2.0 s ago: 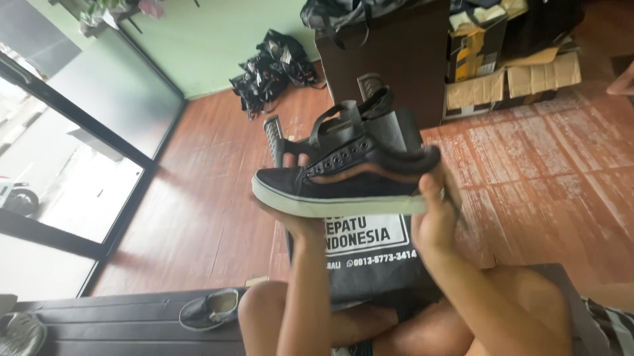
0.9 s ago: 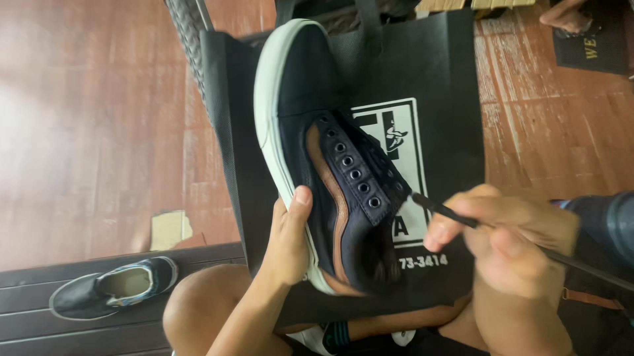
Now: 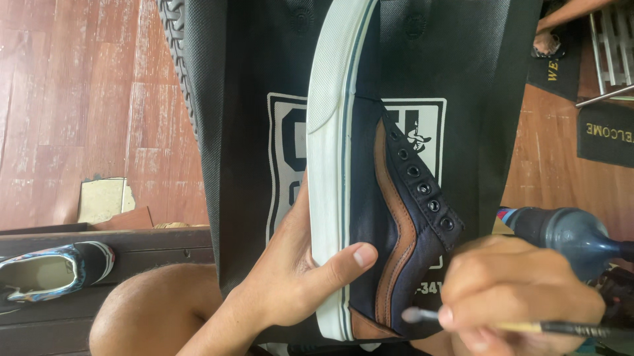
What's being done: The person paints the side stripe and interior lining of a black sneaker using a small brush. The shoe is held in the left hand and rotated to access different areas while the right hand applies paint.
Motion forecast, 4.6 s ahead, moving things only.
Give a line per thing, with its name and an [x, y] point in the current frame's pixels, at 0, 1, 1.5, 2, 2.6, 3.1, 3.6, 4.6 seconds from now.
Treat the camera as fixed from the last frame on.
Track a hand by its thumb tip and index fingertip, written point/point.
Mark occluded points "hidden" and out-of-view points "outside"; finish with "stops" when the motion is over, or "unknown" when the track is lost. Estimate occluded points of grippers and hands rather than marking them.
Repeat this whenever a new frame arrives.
thin black paintbrush: [525, 325] [536, 311] [583, 319] [578, 295] [574, 322] [556, 313] [568, 291] [577, 298]
left hand: [370, 246]/[352, 166] [372, 249]/[350, 170] [373, 246]/[349, 167] [376, 234]/[337, 165] [371, 243]/[343, 177] [371, 243]/[344, 175] [370, 241]/[344, 180] [370, 243]/[345, 181]
right hand: [453, 314]/[446, 314] [485, 300]/[473, 282] [501, 315]/[478, 300] [464, 301]/[439, 293] [493, 325]/[463, 315] [468, 306]/[452, 298] [480, 277]/[466, 270] [502, 284]/[480, 278]

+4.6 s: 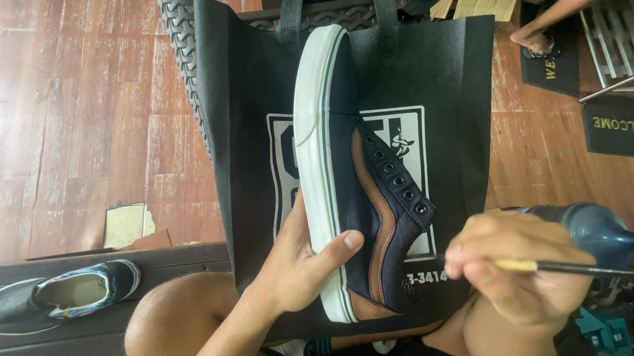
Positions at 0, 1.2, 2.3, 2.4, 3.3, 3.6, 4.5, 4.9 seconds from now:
thin black paintbrush: [530, 266] [529, 246] [524, 258] [534, 236] [534, 262] [511, 292] [520, 269] [523, 264]
right hand: [469, 260]/[453, 258] [463, 232]/[452, 232] [453, 254]/[439, 250] [471, 229]/[458, 219] [465, 250]/[461, 259] [429, 299]/[418, 297] [444, 268]/[433, 263] [452, 263]/[436, 258]

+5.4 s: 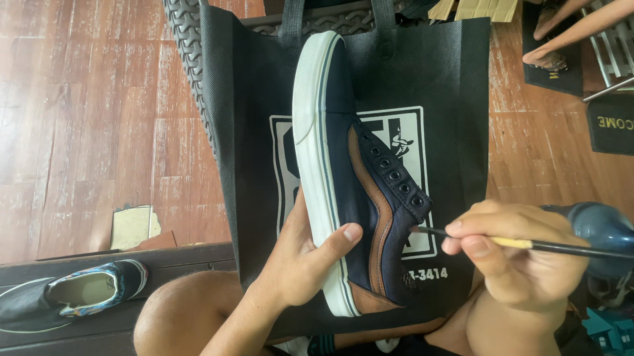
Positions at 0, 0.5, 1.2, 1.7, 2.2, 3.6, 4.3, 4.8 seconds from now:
black sneaker with brown stripe: [353, 180] [354, 179] [354, 180] [353, 181] [344, 187] [426, 206] [316, 152] [334, 161]
thin black paintbrush: [525, 244] [524, 245] [527, 264] [545, 249] [619, 194] [576, 180] [557, 233] [502, 233]
left hand: [356, 227]/[338, 182] [356, 227]/[337, 180] [359, 227]/[339, 184] [355, 222]/[339, 183] [334, 220]/[335, 180] [323, 225]/[431, 205] [287, 179]/[337, 147] [317, 193]/[340, 151]
right hand: [464, 233]/[457, 228] [463, 236]/[453, 233] [460, 274]/[443, 272] [450, 253]/[433, 249] [520, 174]/[492, 162] [577, 116]/[500, 97] [533, 179]/[481, 137] [398, 215]/[385, 218]

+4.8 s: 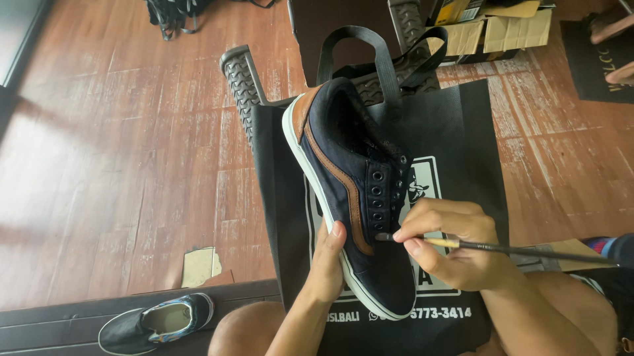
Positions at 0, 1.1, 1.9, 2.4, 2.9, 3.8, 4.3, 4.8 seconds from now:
black sneaker with brown stripe: [355, 198] [352, 201] [372, 200] [368, 199] [370, 193] [368, 197] stops
thin black paintbrush: [497, 248] [490, 196] [517, 250] [496, 278] [506, 267] [510, 255] [510, 255] [507, 261]
left hand: [341, 223]/[361, 189] [334, 224]/[374, 194] [359, 225]/[373, 186] [357, 220]/[373, 186] [358, 219]/[373, 185] [355, 217]/[378, 187] stops
right hand: [407, 237]/[397, 241] [450, 167]/[458, 147] [484, 242]/[460, 212] [427, 243]/[421, 243] [424, 244]/[415, 246] [426, 251]/[414, 252] [425, 244]/[412, 244] [423, 244]/[413, 242]

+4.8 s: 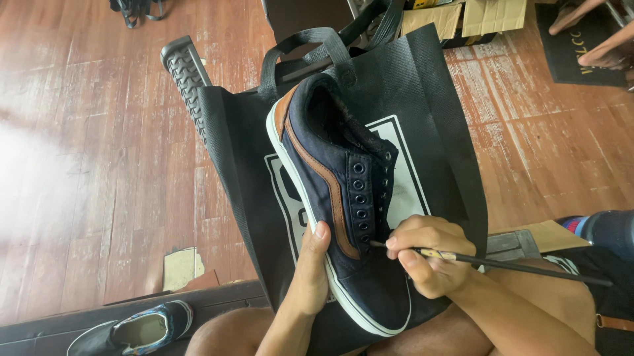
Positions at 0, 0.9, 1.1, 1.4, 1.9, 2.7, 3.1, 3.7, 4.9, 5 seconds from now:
thin black paintbrush: [489, 263] [480, 262] [482, 262] [483, 255] [482, 255] [485, 248] [484, 242] [490, 250] [466, 265] [479, 255]
left hand: [324, 223]/[353, 187] [323, 220]/[355, 193] [323, 221]/[358, 196] [323, 219]/[352, 190] [323, 218]/[356, 187] [322, 217]/[355, 186] [322, 216]/[354, 183] [322, 218]/[351, 184] [320, 216]/[361, 198] [320, 216]/[359, 195]
right hand: [402, 247]/[391, 244] [394, 251]/[387, 252] [395, 254]/[386, 253] [396, 256]/[384, 258] [397, 264]/[384, 269] [396, 252]/[384, 257] [399, 259]/[389, 267] [402, 246]/[390, 250] [388, 254]/[376, 251] [394, 258]/[379, 259]

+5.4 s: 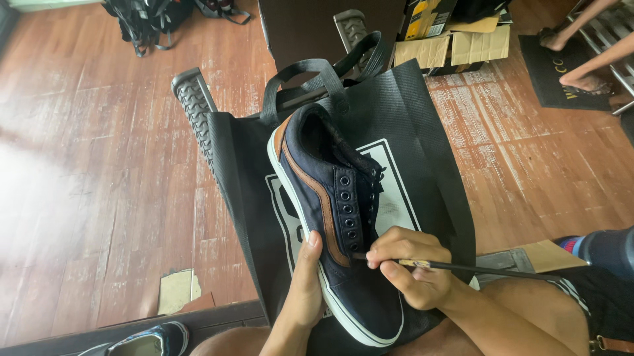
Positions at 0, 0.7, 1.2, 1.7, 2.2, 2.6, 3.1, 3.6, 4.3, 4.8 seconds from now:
thin black paintbrush: [456, 268] [464, 252] [459, 258] [457, 267] [463, 268] [472, 264] [464, 265] [459, 272] [460, 263] [479, 278]
left hand: [315, 230]/[351, 208] [314, 230]/[345, 202] [316, 230]/[355, 211] [313, 228]/[356, 211] [314, 228]/[351, 209] [317, 230]/[357, 214] [315, 231]/[348, 201] [316, 230]/[349, 200] [315, 231]/[344, 200] [315, 231]/[335, 202]
right hand: [383, 262]/[370, 260] [388, 266]/[376, 273] [383, 265]/[369, 271] [384, 257]/[373, 257] [389, 261]/[377, 265] [390, 255]/[378, 258] [389, 259]/[374, 257] [388, 261]/[375, 260] [389, 253]/[374, 248] [406, 252]/[395, 236]

